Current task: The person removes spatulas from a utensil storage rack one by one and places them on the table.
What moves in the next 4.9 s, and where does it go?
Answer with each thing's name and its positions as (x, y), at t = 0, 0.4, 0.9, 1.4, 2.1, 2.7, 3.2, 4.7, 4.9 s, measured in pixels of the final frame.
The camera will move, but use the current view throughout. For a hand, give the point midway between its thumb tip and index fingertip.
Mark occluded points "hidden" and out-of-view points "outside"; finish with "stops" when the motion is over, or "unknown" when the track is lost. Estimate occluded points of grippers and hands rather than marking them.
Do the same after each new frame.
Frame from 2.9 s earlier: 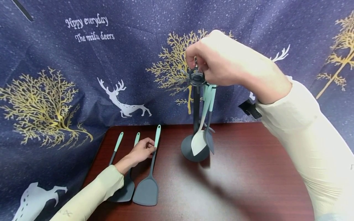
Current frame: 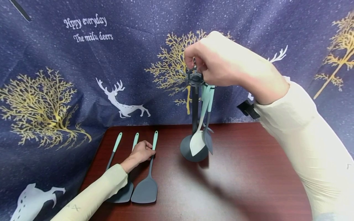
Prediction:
left hand: (152, 151) (152, 151) (152, 151) (149, 148) (153, 140) (156, 132) (157, 121) (168, 80) (172, 78)

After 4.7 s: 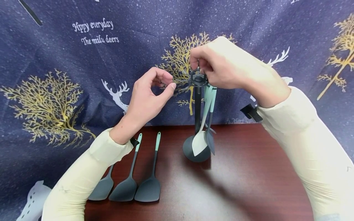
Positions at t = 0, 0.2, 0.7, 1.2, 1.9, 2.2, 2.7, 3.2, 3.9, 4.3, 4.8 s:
left hand: (172, 81) (175, 78) (181, 75) (184, 73) (189, 70) (191, 69) (196, 68) (200, 68) stops
right hand: (204, 67) (204, 67) (202, 63) (203, 65) (205, 63) (217, 59) (235, 66) (233, 91) (228, 109) (225, 115) (218, 120)

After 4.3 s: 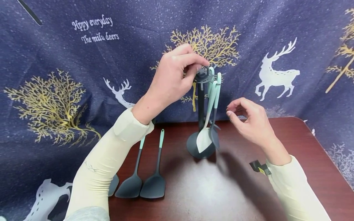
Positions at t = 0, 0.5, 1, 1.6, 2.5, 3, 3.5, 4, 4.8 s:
right hand: (229, 111) (222, 116) (217, 117) (215, 119) stops

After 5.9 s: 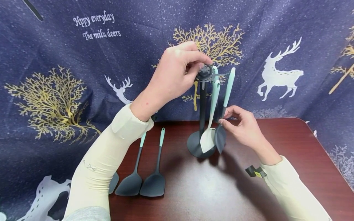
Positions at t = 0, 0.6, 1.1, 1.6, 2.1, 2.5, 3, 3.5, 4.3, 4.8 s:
dark gray spatula with mint handle: (223, 117) (225, 119) (229, 122) (235, 125) (239, 130) (241, 133) (242, 140) (242, 146) (244, 155) (243, 162)
right hand: (222, 120) (224, 122) (229, 124) (235, 128) (238, 132) (240, 134) (242, 139) (243, 143) (243, 150) (242, 156)

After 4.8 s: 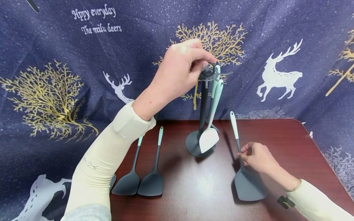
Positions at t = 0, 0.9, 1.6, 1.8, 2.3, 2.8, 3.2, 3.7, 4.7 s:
dark gray spatula with mint handle: (242, 161) (242, 165) (241, 167) stops
right hand: (240, 155) (241, 160) (241, 162) stops

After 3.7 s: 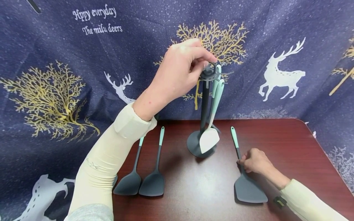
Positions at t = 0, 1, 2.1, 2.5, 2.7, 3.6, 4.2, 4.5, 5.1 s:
right hand: (242, 164) (241, 164) (239, 156) (236, 150) (235, 146) (227, 134) (221, 129) (220, 126) (216, 120)

